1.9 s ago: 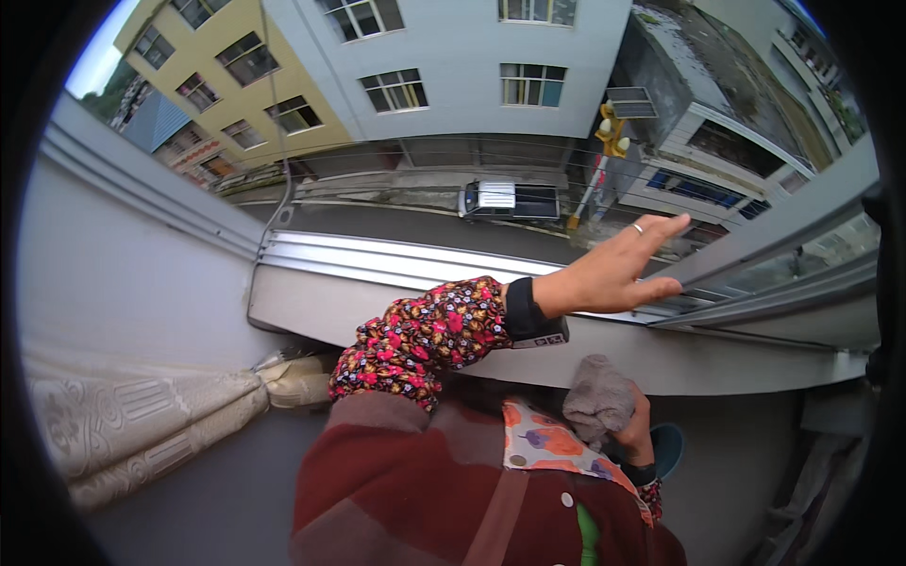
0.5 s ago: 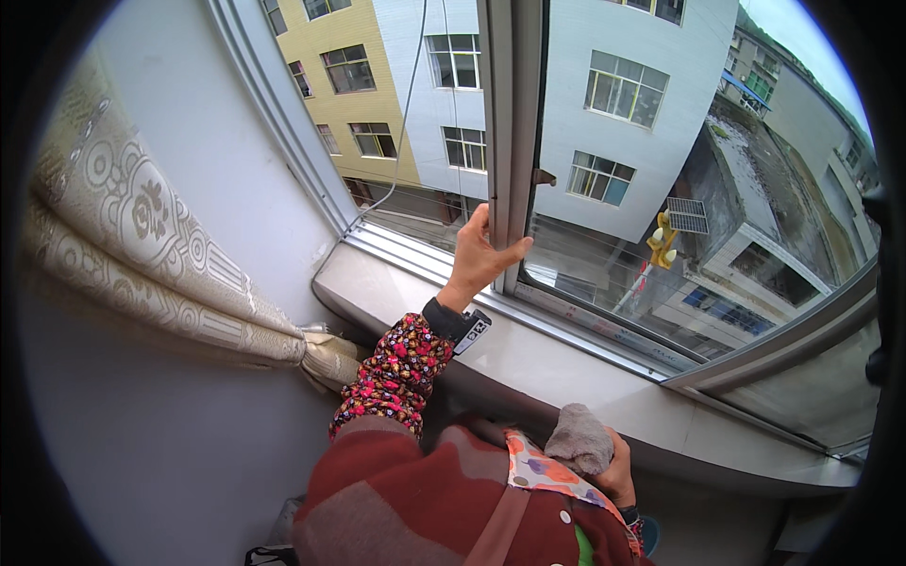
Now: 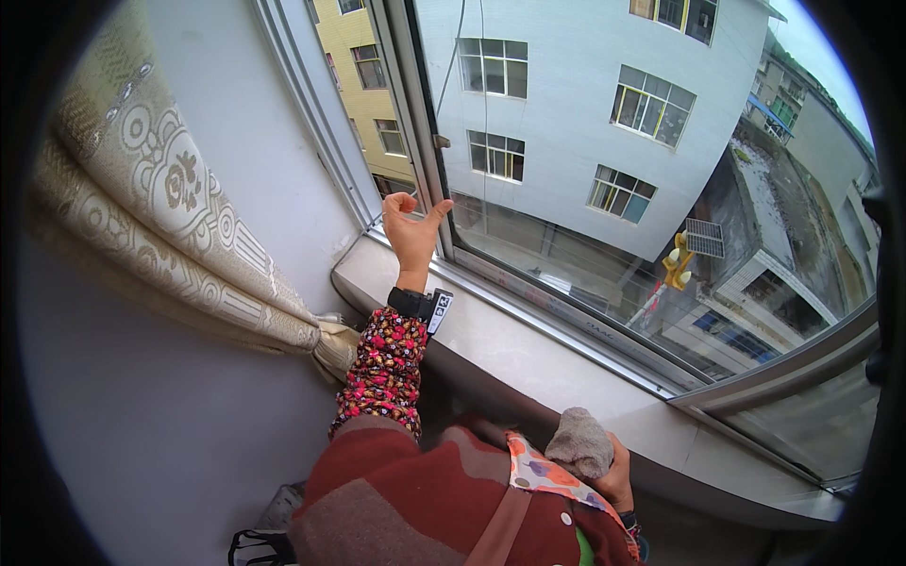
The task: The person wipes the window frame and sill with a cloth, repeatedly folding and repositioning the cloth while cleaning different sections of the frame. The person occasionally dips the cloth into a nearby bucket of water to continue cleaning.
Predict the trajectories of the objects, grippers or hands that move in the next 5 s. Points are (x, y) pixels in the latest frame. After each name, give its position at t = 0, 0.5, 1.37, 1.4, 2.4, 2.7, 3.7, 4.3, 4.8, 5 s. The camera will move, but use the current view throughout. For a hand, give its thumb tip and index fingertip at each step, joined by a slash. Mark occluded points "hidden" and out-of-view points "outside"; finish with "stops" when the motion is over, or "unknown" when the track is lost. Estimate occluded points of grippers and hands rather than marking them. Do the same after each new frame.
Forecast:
gray cleaning cloth: (579, 443) (585, 443) (563, 441) (563, 441) (808, 525) (829, 495) (830, 485) (825, 410) (807, 386) (802, 373)
sliding glass window pane: (616, 177) (616, 158) (734, 171) stops
framed sliding window screen: (807, 410) (807, 410) (807, 410) (807, 410) (859, 343) (849, 314) (856, 380) (736, 199) (723, 149) (720, 141)
left hand: (449, 200)/(413, 200) (393, 177)/(368, 202) (393, 165)/(381, 188) (411, 164)/(398, 184) (657, 299)/(654, 276) (651, 278)/(642, 253) (566, 312)/(559, 285) (520, 298)/(502, 269) (392, 376)/(389, 350) (386, 381)/(383, 356)

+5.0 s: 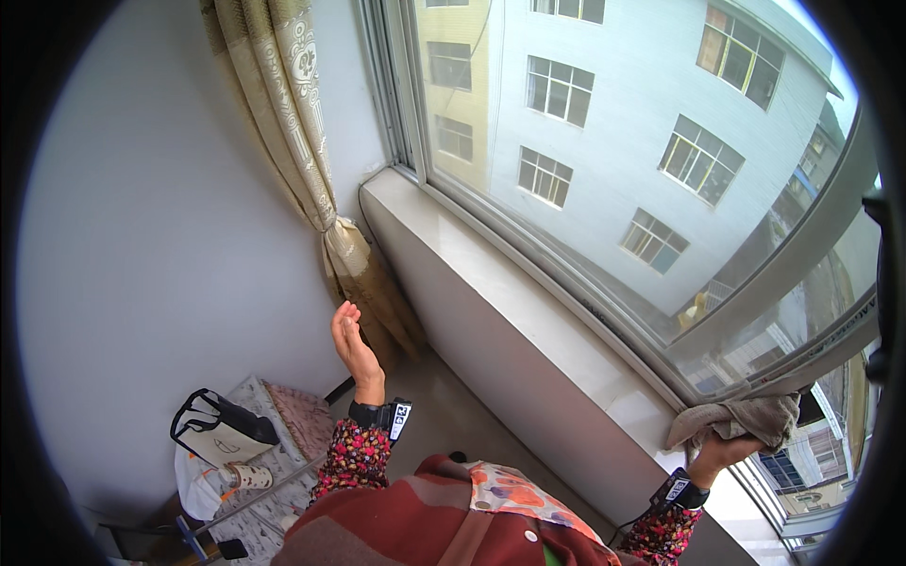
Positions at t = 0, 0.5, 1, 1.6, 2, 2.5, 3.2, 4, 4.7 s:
gray cleaning cloth: (736, 420) (704, 376) (714, 411) (630, 543) (662, 545) (741, 534) (699, 443) (714, 465) (775, 512)
framed sliding window screen: (637, 170) (605, 163) (685, 319) stops
left hand: (344, 319)/(349, 304) (324, 332)/(327, 320) (432, 311)/(446, 299) outside unknown
right hand: (734, 409)/(771, 408) (731, 395)/(732, 362) (737, 436)/(736, 402) (657, 542)/(667, 526) (673, 552)/(684, 535) outside/(775, 532) (711, 411)/(723, 379) (727, 444)/(728, 435) (800, 520)/(799, 513)

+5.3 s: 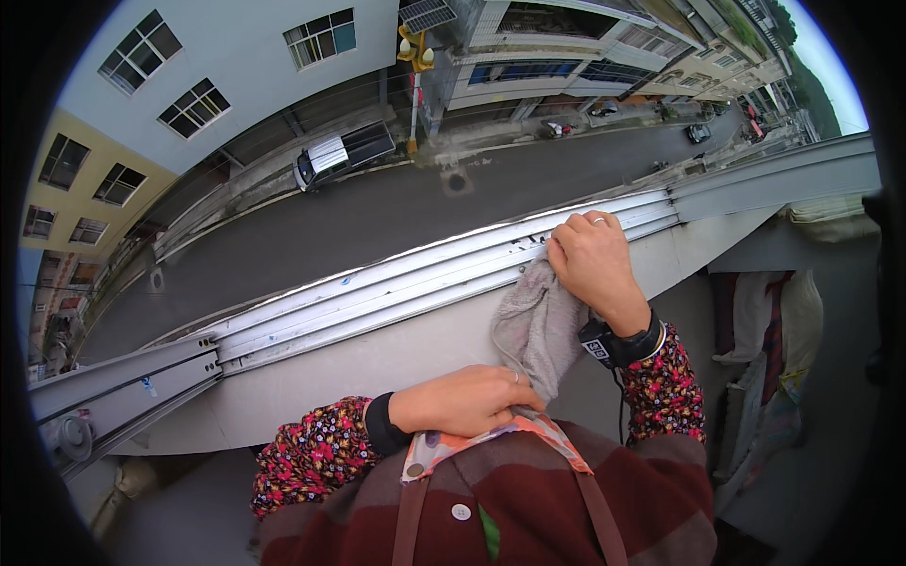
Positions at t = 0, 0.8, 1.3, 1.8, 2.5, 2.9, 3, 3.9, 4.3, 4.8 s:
gray cleaning cloth: (539, 325) (544, 320) (544, 319) (546, 316) (549, 308) (547, 309) (548, 310) (546, 316) (547, 321) (543, 308)
right hand: (554, 240)/(563, 244) (535, 243)/(516, 246) (537, 234)/(526, 234) (542, 244)/(523, 246) (546, 195)/(532, 186) (547, 230)/(547, 224) (540, 234)/(537, 230) (509, 256)/(495, 253) (510, 255)/(504, 252) (563, 235)/(549, 234)

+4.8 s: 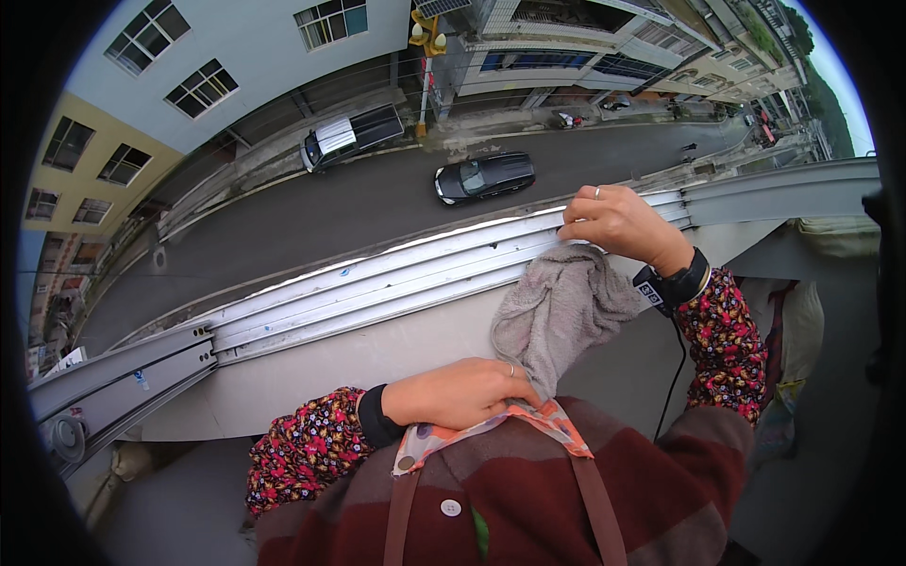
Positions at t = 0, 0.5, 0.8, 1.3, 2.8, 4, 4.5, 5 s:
left hand: (504, 405)/(537, 406) (506, 409)/(544, 405) (504, 403)/(538, 406) (504, 405)/(538, 407) (531, 409)/(556, 403) (514, 407)/(547, 406) stops
right hand: (583, 232)/(569, 230) (583, 191)/(565, 180) (579, 234)/(566, 232) (580, 199)/(563, 191) (459, 150)/(441, 143) (561, 219)/(549, 219) (545, 223)/(541, 221) (554, 225)/(546, 224)

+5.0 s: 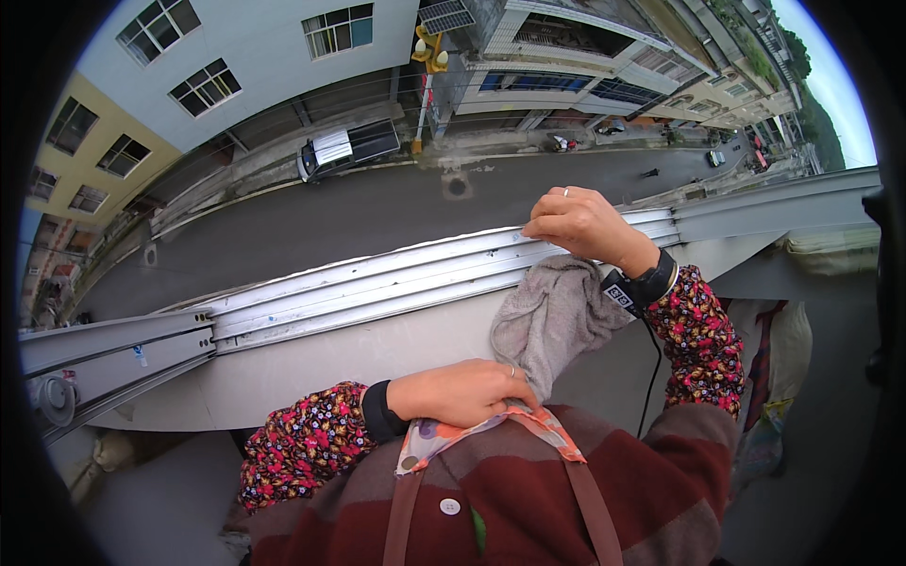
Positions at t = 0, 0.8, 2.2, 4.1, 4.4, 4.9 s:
gray cleaning cloth: (552, 316) (552, 314) (532, 327) (556, 318) (545, 320) (515, 320)
left hand: (503, 412)/(538, 406) (507, 415)/(535, 406) (501, 409)/(533, 413) (526, 412)/(543, 407) (531, 409)/(539, 395) (542, 401)/(545, 389)
right hand: (544, 237)/(536, 236) (574, 215)/(565, 211) (542, 264)/(502, 253) (504, 172)/(491, 162) (405, 181)/(389, 175) (261, 332)/(236, 331)

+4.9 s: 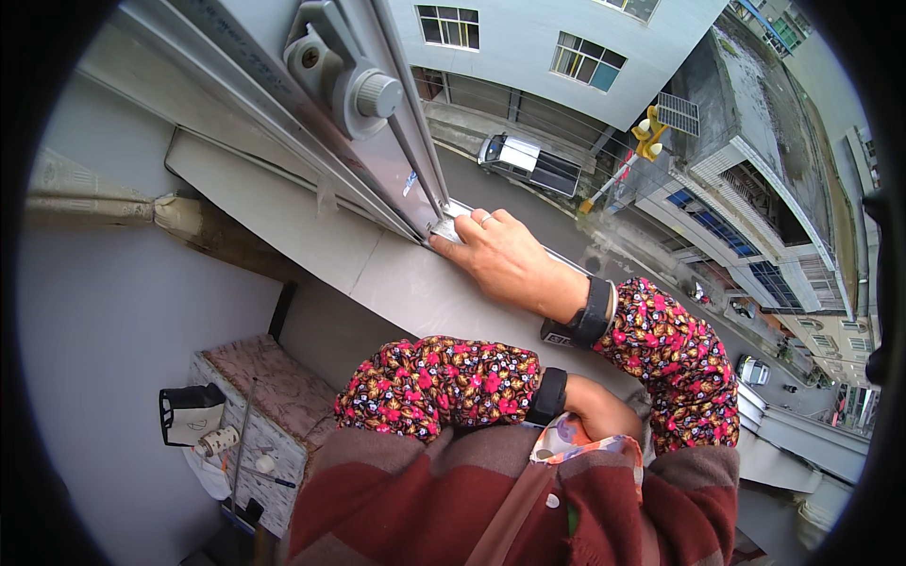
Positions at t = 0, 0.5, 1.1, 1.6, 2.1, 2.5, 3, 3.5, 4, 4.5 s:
gray cleaning cloth: (637, 402) (656, 433) (657, 417) (664, 417) (647, 417) (649, 411) (644, 408) (660, 429) (657, 420) (660, 416)
left hand: (612, 472)/(612, 466) (605, 471)/(607, 464) (596, 471)/(603, 471) (592, 463)/(601, 471) (598, 470)/(601, 464) (608, 474)/(611, 468) (611, 478)/(608, 472) (600, 473)/(603, 466) stops
right hand: (467, 259)/(442, 239) (562, 315)/(538, 292) (669, 307)/(655, 298) (713, 281)/(712, 260) (509, 267)/(490, 239) (484, 244)/(482, 226) (467, 258)/(457, 227) (575, 309)/(560, 289) (662, 340)/(635, 326) (662, 342)/(651, 332)

